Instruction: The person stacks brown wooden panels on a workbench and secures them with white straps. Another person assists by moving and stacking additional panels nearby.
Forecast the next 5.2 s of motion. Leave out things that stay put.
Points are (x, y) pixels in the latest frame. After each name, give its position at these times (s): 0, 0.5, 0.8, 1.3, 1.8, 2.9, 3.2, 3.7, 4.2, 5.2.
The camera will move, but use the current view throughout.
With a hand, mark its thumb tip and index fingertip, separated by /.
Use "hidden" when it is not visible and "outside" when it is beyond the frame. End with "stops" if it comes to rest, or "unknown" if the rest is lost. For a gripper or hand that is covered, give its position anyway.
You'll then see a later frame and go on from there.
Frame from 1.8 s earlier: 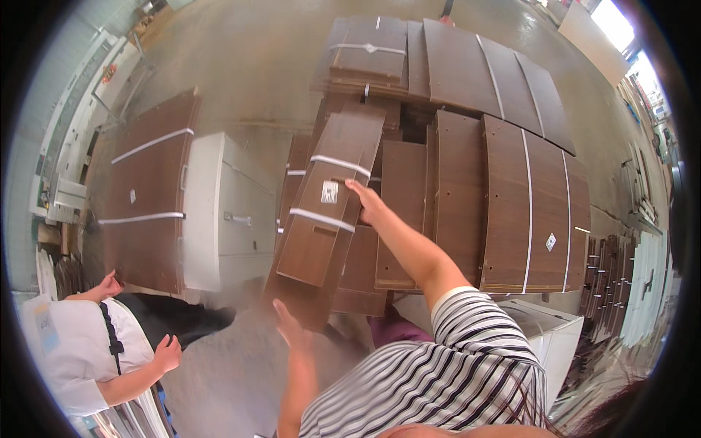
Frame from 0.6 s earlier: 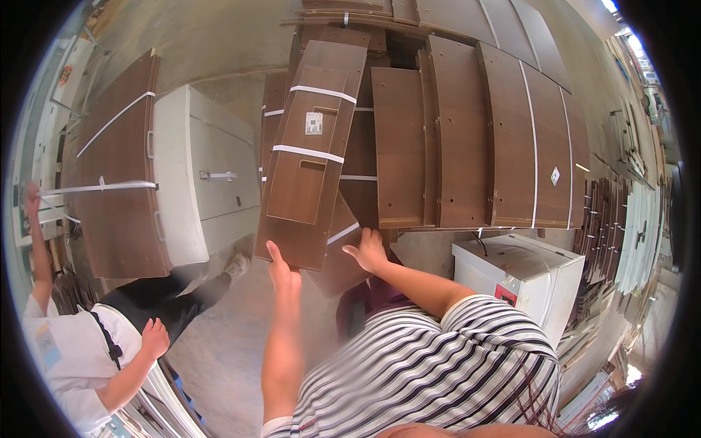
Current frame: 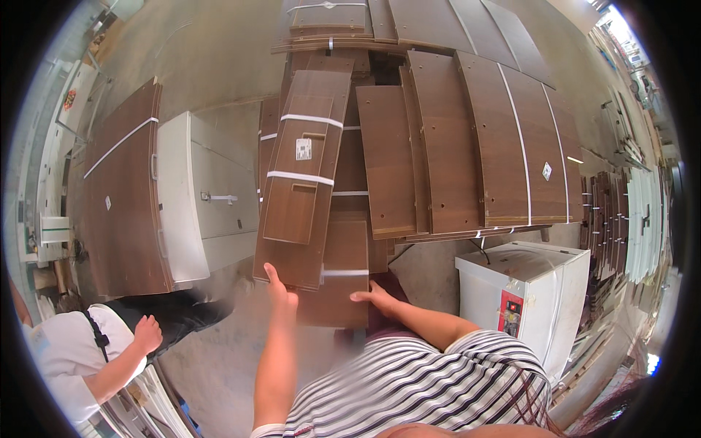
long narrow strapped bundle of brown panels: (302, 164) (300, 186) (319, 193) (333, 185) (336, 186) (343, 191) (347, 191) (353, 187) (350, 187) (338, 184)
small square strapped bundle of brown panels: (337, 272) (371, 280) (439, 232) (517, 152) (516, 146) stops
left hand: (266, 265)/(281, 261) (266, 284)/(277, 275) (308, 294)/(316, 290) (329, 283)/(339, 283) (335, 286)/(339, 285) (357, 288)/(360, 305) (351, 293)/(358, 295) (369, 292)/(365, 289) (354, 292)/(362, 291) (327, 290)/(329, 291)
right hand: (355, 297)/(359, 281) (399, 308)/(413, 291) (476, 272)/(482, 248) (537, 182)/(537, 184) (406, 191)/(406, 175) (322, 188)/(313, 174) (327, 182)/(321, 171) (334, 179)/(328, 166) (334, 179)/(328, 168) (345, 226)/(334, 194)

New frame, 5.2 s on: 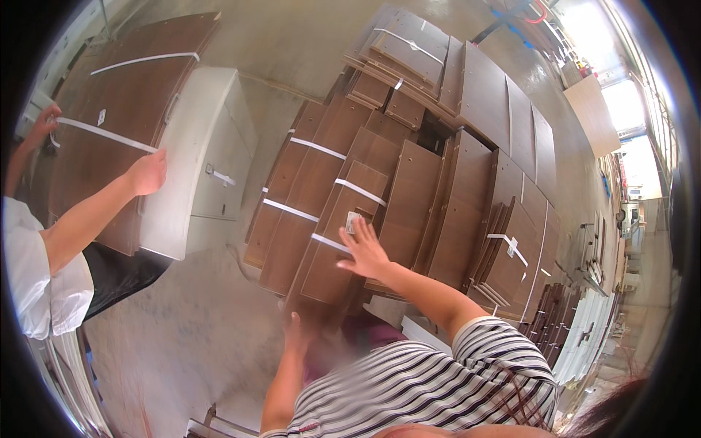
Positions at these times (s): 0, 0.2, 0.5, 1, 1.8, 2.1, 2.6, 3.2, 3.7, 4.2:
long narrow strapped bundle of brown panels: (345, 219) (341, 226) (329, 233) (306, 249) (287, 142) (376, 147) (345, 232) (344, 202) (347, 201) (362, 197)
left hand: (294, 313)/(291, 313) (288, 320)/(287, 320) (273, 327)/(287, 323) (232, 335)/(236, 328) (341, 64)/(322, 48) (373, 63)/(338, 55) (328, 183)/(296, 174) (243, 316)/(220, 327) (293, 320)/(302, 307) (289, 311)/(303, 297)
right hand: (341, 263)/(343, 229) (332, 279)/(326, 241) (329, 280)/(323, 244) (348, 303)/(317, 283) (385, 177)/(428, 127) (435, 137)/(443, 98) (357, 196)/(349, 193) (337, 218)/(339, 200) (300, 201)/(305, 191) (315, 200)/(315, 182)

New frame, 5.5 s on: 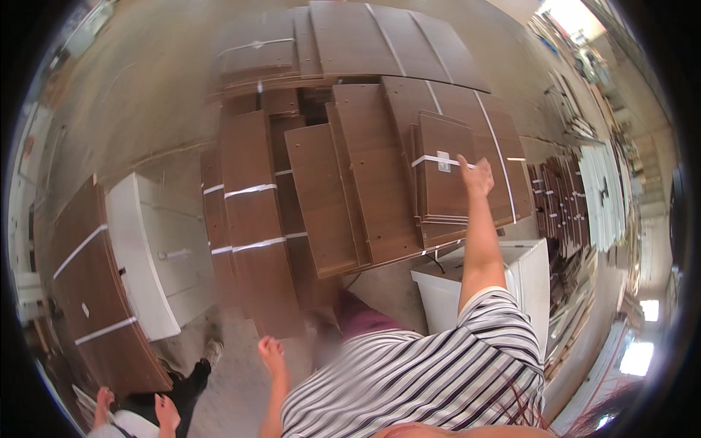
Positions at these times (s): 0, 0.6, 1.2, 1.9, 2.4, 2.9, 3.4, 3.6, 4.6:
small square strapped bundle of brown panels: (445, 166) (343, 224) (269, 261) (251, 261) (250, 257) (262, 246) stops
left hand: (271, 339)/(270, 337) (344, 248)/(352, 247) (298, 283)/(304, 283) (276, 292)/(280, 297) (243, 287)/(237, 296) (247, 266)/(230, 270) (255, 325)/(236, 318) (274, 347)/(264, 341) (345, 265)/(344, 262)
right hand: (459, 158)/(482, 164) (358, 214)/(375, 188) (258, 250)/(258, 224) (248, 252)/(251, 225) (281, 267)/(288, 250) (289, 263)/(302, 247) (375, 314)/(381, 310) (397, 349)/(403, 351) (429, 310)/(431, 315)

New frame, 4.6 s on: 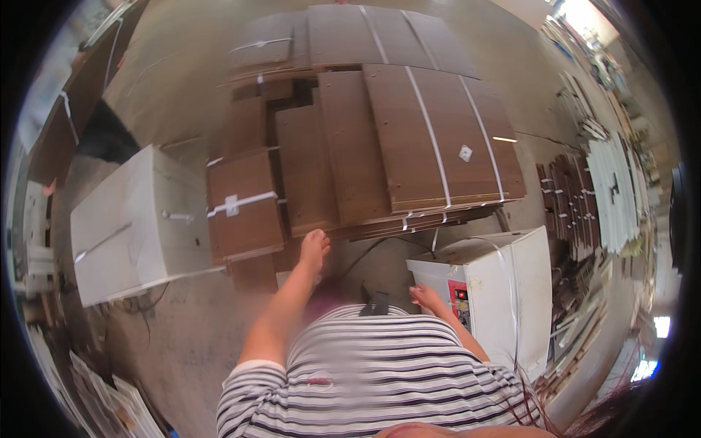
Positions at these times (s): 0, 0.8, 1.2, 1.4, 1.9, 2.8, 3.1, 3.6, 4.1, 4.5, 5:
wide strapped bundle of brown panels with label: (441, 135) (439, 131) (435, 132) (425, 140) (406, 148) (423, 129) (424, 131) (424, 136) (423, 135) (418, 137) (357, 167)
wide strapped bundle of brown panels: (353, 145) (355, 151) (349, 153) (334, 163) (312, 182) (336, 158) (336, 159) (449, 143) stops
left hand: (320, 231)/(322, 231) (359, 228)/(358, 235) (350, 223)/(352, 227) (330, 237)/(333, 240) (303, 255)/(308, 256) (327, 219)/(326, 234) (310, 221)/(317, 230) (372, 201)/(360, 203) (393, 205)/(382, 204) (353, 176)/(349, 192) (277, 242)/(274, 253)
right hand: (410, 289)/(413, 295) (454, 201)/(434, 210) (448, 199)/(425, 208) (435, 214)/(412, 220) (407, 229)/(388, 235) (427, 206)/(412, 214) (428, 207)/(417, 218) (436, 207)/(425, 215) (483, 200)/(474, 206) (484, 205)/(471, 207) (433, 251)/(414, 255)

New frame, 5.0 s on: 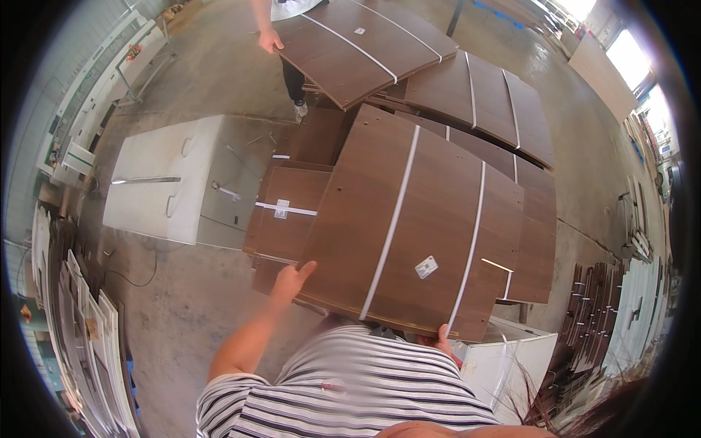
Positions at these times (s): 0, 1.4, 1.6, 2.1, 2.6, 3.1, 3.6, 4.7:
wide strapped bundle of brown panels with label: (414, 224) (357, 194) (360, 195) (365, 196) (360, 195) (356, 198) (408, 305) (408, 305)
left hand: (314, 264)/(306, 270) (263, 237)/(275, 243) (265, 237)/(276, 243) (264, 242)/(278, 246) (266, 243)/(283, 248) (267, 242)/(282, 247) (285, 286)/(291, 290) (350, 349)/(349, 348)
right hand: (448, 325)/(430, 321) (409, 285)/(402, 283) (408, 285)/(400, 282) (414, 285)/(402, 283) (418, 284)/(405, 283) (418, 281)/(407, 284) (399, 304)/(392, 306) (364, 414)/(360, 414)

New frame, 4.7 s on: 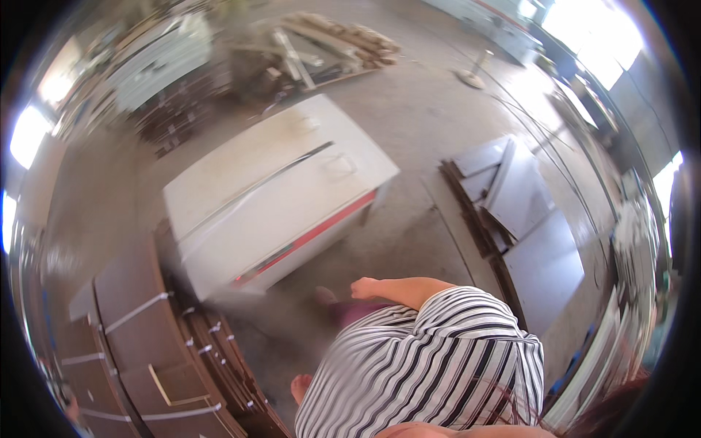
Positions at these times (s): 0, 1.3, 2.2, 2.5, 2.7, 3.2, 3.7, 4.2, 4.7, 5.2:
long brown wooden panel: (518, 192) (525, 177) (460, 146) (352, 146) (309, 183) (293, 168) stops
long brown wooden panel: hidden (528, 160) (528, 160) (528, 160) (528, 160) (528, 160) (528, 160) (534, 163) (524, 148) (405, 114)
left hand: (293, 376)/(296, 375) (408, 218)/(404, 222) (439, 191)/(427, 190) (361, 208)/(351, 212) (325, 230)/(321, 236) (316, 226)/(303, 218) (380, 248)/(374, 240) (439, 211)/(432, 215) (470, 209)/(463, 212) (372, 208)/(368, 213)
right hand: (354, 296)/(361, 296) (492, 239)/(489, 240) (476, 206)/(466, 210) (400, 167)/(398, 177) (357, 179)/(359, 189) (420, 206)/(418, 211) (492, 238)/(487, 245) (485, 241)/(481, 242) (505, 240)/(494, 245) (433, 181)/(433, 191)

